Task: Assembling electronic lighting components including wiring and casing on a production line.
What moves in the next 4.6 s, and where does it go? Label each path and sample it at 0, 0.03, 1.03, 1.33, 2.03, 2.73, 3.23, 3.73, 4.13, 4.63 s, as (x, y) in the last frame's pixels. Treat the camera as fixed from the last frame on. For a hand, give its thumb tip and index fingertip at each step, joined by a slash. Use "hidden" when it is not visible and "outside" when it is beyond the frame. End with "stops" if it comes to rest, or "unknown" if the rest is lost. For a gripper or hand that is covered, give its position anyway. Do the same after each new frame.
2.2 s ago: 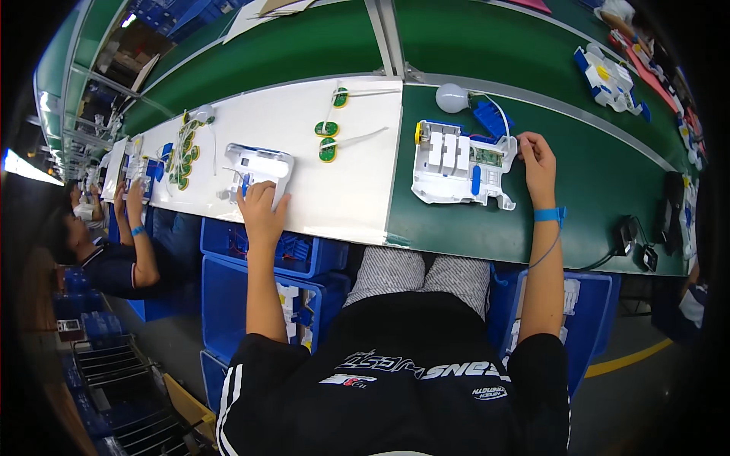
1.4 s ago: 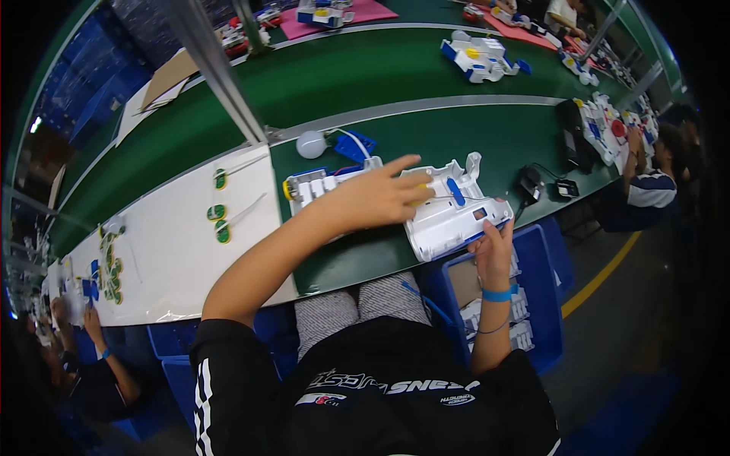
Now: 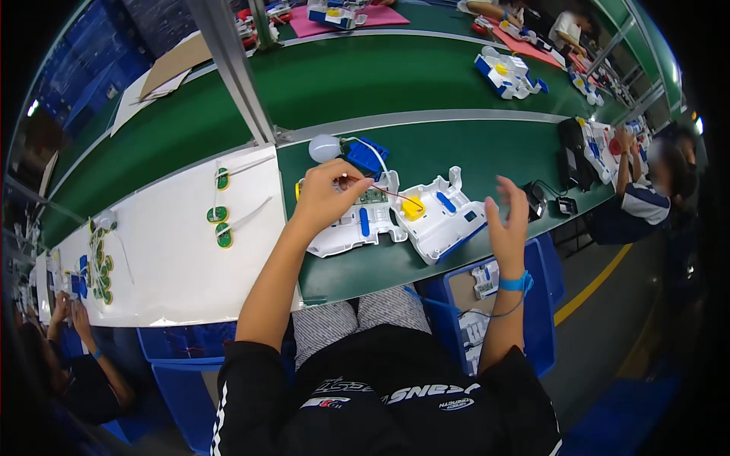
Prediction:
left hand: (368, 183)/(361, 181) (369, 184)/(362, 183) (355, 176)/(359, 191) (362, 179)/(365, 195) (350, 186)/(344, 184) stops
right hand: (482, 207)/(491, 186) (480, 201)/(487, 177) (375, 182)/(370, 174) (373, 183)/(370, 177) (374, 191)/(374, 189) (368, 185)/(368, 186) (366, 186)/(367, 183) (361, 188)/(360, 186) (358, 187)/(354, 183) (392, 185)/(394, 173)

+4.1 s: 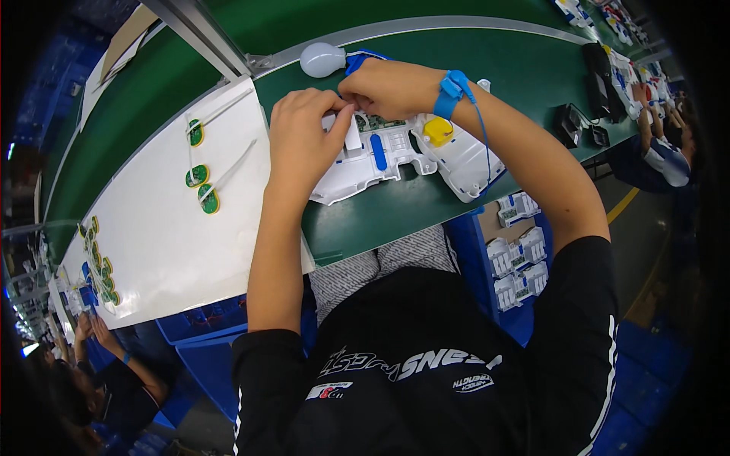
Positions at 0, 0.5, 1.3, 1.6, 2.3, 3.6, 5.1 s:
white casing half with yellow insert: (465, 156) (465, 156) (462, 78) outside outside stops
white casing half with circuit board, bulb and battery holder: (365, 153) (365, 151) (362, 87) (341, 9) outside stops
white casing half with yellow insert: hidden hidden hidden hidden hidden (281, 343) (377, 138)
left hand: (348, 109)/(337, 111) (349, 114)/(342, 110) (346, 104)/(330, 57) (332, 28)/outside (345, 99)/(343, 75) (288, 329)/(282, 335) (375, 197)/(375, 196)
right hand: (364, 110)/(359, 105) (413, 105)/(414, 89) (462, 127)/(464, 111) (423, 34)/(418, 19) (378, 52)/(390, 52) (349, 89)/(368, 85) (436, 138)/(426, 115)

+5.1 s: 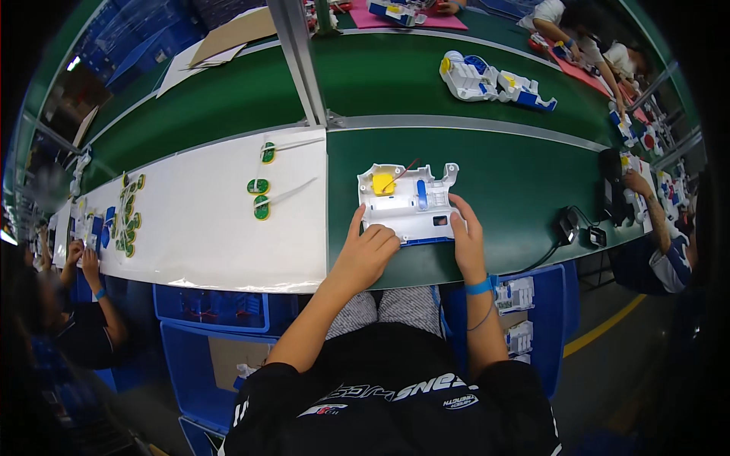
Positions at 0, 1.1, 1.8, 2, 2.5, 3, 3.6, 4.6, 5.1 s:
white casing half with yellow insert: (407, 204) (417, 231) stops
white casing half with circuit board: (514, 294) (509, 294) (533, 313) (577, 309) (427, 127) (390, 145) (398, 152) (385, 147) (385, 147)
left hand: (394, 248)/(394, 246) (393, 273)/(394, 265) (425, 299)/(433, 276) (471, 299)/(481, 253) (389, 146)/(384, 131) (362, 149)/(354, 137) (371, 152)/(367, 141) (374, 154)/(380, 160) (381, 157)/(382, 161)
right hand: (452, 214)/(449, 196) (489, 315)/(497, 309) (526, 327)/(526, 332) (548, 336)/(547, 338) (415, 211)/(416, 195) (414, 196)/(419, 189) (417, 165)/(418, 145) (394, 156)/(394, 149) (387, 161)/(389, 153)

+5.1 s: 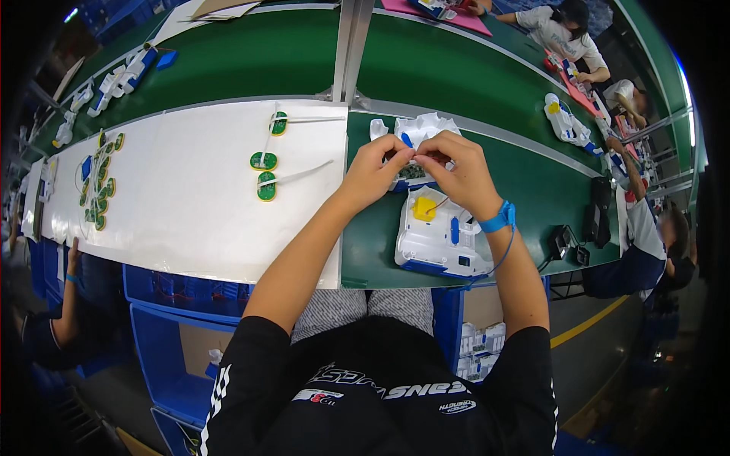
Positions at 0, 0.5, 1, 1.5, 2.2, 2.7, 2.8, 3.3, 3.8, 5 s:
left hand: (411, 154)/(408, 158) (410, 186)/(401, 172) (405, 187)/(402, 176) stops
right hand: (420, 161)/(423, 154) (430, 168)/(428, 163) (434, 168)/(419, 167) (424, 167)/(420, 167) (431, 170)/(419, 168) (429, 171)/(420, 170) (429, 170)/(420, 170) (431, 171)/(422, 169) (429, 171)/(421, 170) (455, 164)/(464, 161)

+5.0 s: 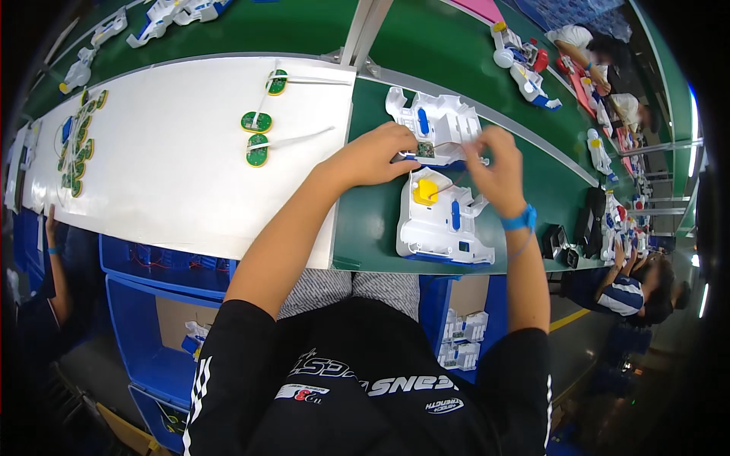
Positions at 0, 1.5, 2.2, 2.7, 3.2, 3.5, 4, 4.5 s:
oval green and yellow circuit board with ribbon cable: (257, 149) (271, 158) (241, 204) stops
blue battery holder with wires: hidden hidden hidden hidden hidden (187, 293) (338, 313) (324, 261)
left hand: (415, 167)/(412, 154) (283, 160)/(266, 145) (196, 258)/(192, 253) (218, 229)/(214, 224) (198, 242)/(189, 235) (198, 292)/(185, 292) (313, 335)/(316, 345) (315, 279)/(323, 278)
right hand: (468, 148)/(477, 147) (493, 184)/(492, 186) (497, 173)/(496, 177) (498, 180)/(492, 170) (511, 183)/(497, 171) (520, 193)/(508, 182) (371, 313)/(337, 316) (472, 260)/(436, 260)

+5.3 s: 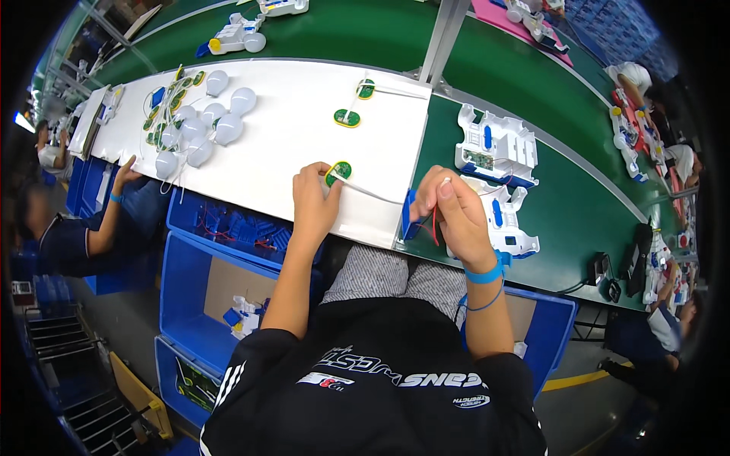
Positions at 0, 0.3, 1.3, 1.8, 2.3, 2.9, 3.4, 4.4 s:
oval green and yellow circuit board with ribbon cable: (338, 174) (322, 164) (357, 209) (371, 200) (381, 203) (392, 200) (523, 74) (493, 65)
blue battery holder with wires: (411, 214) (407, 211) (401, 250) (406, 237) (402, 242) (404, 244) (495, 204) (495, 101)
left hand: (335, 182)/(326, 168) (322, 174)/(311, 160) (386, 198)/(380, 203) (343, 173)/(388, 184) (362, 179)/(404, 177) (386, 196)/(405, 176) (522, 96)/(523, 58) (500, 74)/(495, 68)
right hand: (446, 178)/(425, 201) (419, 182)/(404, 201) (390, 211)/(390, 240) (401, 210)/(399, 210) (390, 218)/(392, 223) (397, 224)/(397, 224) (505, 156)/(504, 142) (512, 110)/(506, 102)

